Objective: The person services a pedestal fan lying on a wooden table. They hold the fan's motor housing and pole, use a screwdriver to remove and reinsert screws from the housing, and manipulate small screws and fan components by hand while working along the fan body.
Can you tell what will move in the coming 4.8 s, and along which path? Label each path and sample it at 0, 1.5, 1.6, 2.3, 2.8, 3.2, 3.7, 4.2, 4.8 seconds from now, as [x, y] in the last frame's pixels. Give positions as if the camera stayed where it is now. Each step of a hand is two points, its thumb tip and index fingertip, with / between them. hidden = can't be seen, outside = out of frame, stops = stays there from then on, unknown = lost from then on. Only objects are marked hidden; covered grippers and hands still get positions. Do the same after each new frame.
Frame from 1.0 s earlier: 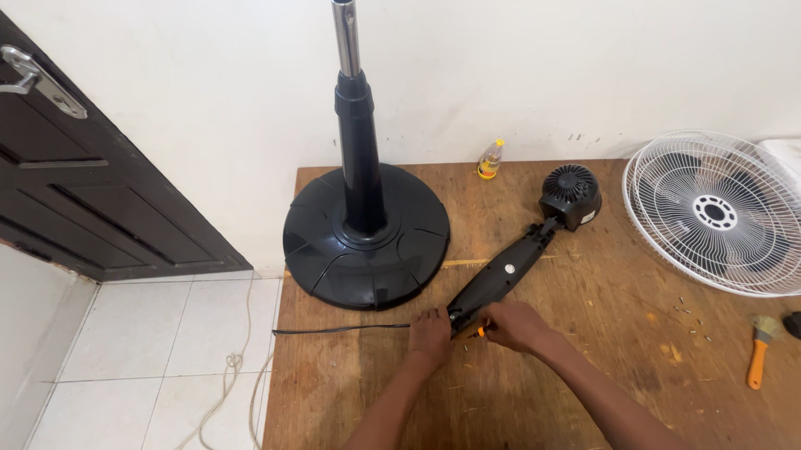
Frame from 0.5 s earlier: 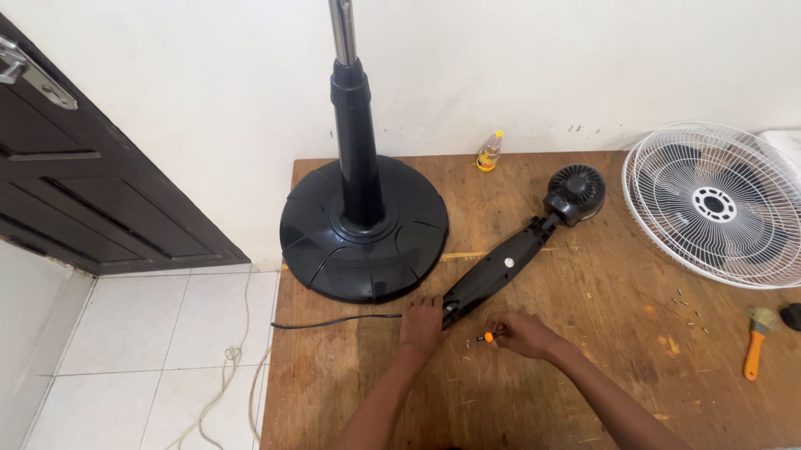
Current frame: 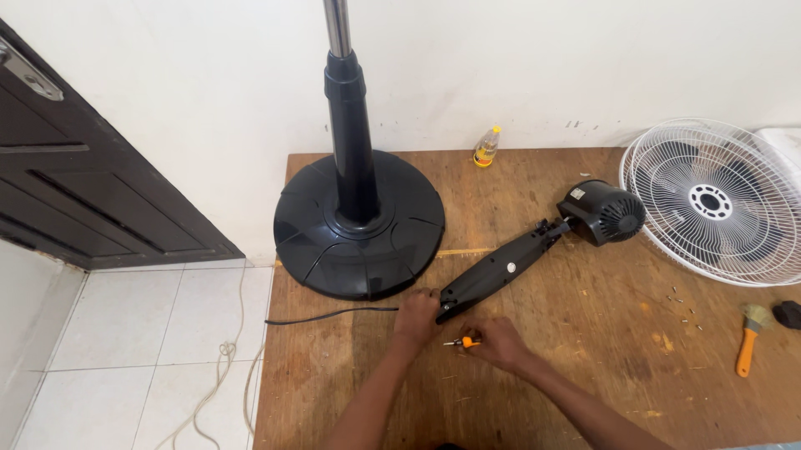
orange and black screwdriver: [468, 341] [456, 342] [464, 338] [463, 322] [467, 319] [467, 319] [461, 321] [469, 324] [466, 319]
small metal screw: [447, 344] [435, 339] [443, 334] [448, 304] [457, 293] [458, 295] [455, 296] hidden hidden
right hand: [466, 348]/[465, 335] [459, 350]/[456, 338] [465, 346]/[463, 335] [448, 323]/[450, 324] [449, 321]/[447, 323] [451, 321]/[453, 323] [444, 318]/[448, 333] [474, 333]/[476, 322] [469, 327]/[472, 317]

